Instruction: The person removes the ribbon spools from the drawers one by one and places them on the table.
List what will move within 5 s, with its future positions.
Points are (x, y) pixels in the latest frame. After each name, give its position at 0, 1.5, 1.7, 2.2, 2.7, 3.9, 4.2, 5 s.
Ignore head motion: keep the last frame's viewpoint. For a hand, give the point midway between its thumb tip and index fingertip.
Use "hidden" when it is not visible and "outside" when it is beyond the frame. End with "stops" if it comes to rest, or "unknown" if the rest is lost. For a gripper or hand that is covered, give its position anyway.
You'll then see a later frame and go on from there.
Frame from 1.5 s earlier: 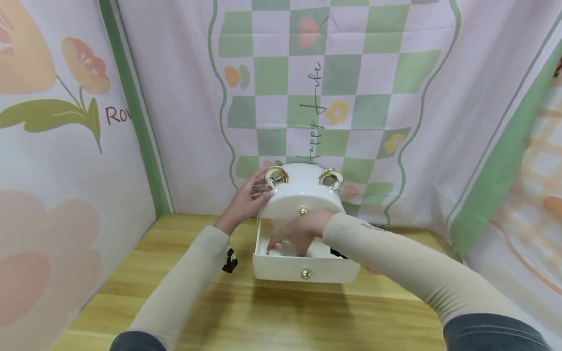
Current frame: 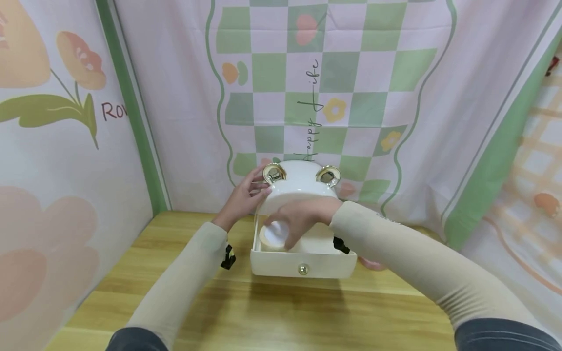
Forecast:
cream ribbon spool: (274, 235) (308, 227) (315, 227) (337, 231) (361, 232) (389, 248) (398, 253) (406, 261)
right hand: (288, 237) (319, 227) (326, 226) (349, 230) (372, 233) (401, 248) (409, 252) (419, 258)

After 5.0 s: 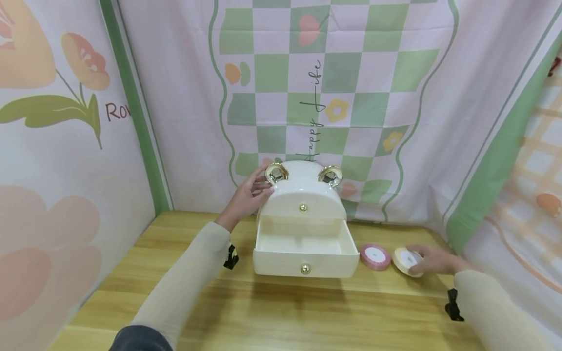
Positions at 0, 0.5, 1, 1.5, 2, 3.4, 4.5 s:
right hand: (420, 258) (419, 260) (415, 257) (419, 254) (421, 252) (398, 243) (361, 248)

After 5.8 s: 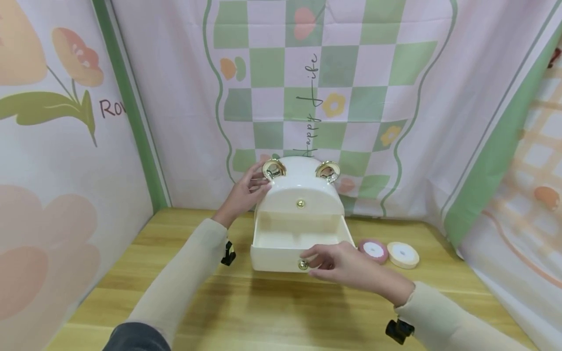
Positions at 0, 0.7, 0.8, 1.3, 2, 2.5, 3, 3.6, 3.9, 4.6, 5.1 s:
white rectangular drawer with gold knob: (303, 249) (303, 246) (303, 246) (301, 240) (299, 234) (299, 229) stops
right hand: (315, 268) (311, 265) (311, 264) (309, 254) (308, 243) (307, 234) (307, 229) (307, 228) (307, 229) (306, 240) (307, 249)

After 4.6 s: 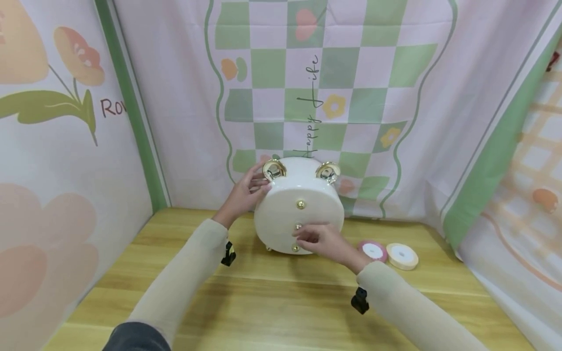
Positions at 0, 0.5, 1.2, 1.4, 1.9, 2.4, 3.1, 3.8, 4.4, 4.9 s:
right hand: (307, 241) (307, 249) (304, 251) (304, 251) (304, 251) (304, 249) (304, 249) (304, 253) (304, 253) (304, 258)

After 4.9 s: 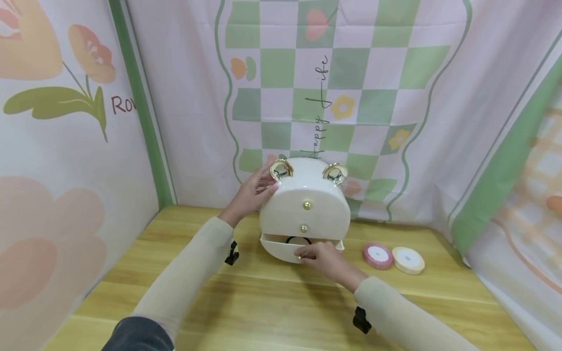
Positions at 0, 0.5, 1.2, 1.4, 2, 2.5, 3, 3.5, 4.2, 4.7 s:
white curved drawer with gold knob: (301, 251) (302, 254) (303, 258) (304, 260) (304, 264) (304, 266) stops
right hand: (309, 259) (309, 265) (311, 276) (310, 279) (311, 285) (311, 289) (311, 292) (315, 286) (315, 260) (315, 260)

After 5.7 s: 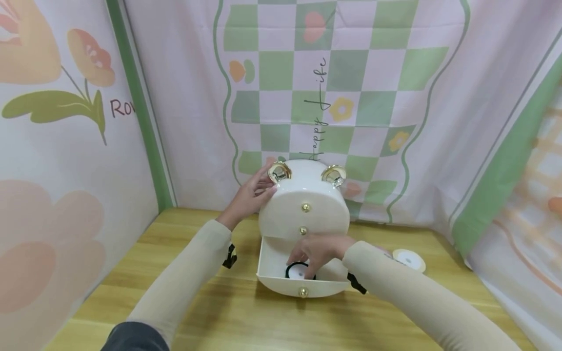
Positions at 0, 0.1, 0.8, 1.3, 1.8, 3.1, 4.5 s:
dark green ribbon spool: (300, 272) (300, 272) (300, 272) (298, 272) (297, 268) (302, 258) (339, 253)
right hand: (309, 273) (310, 273) (311, 272) (309, 270) (306, 269) (312, 259) (348, 253)

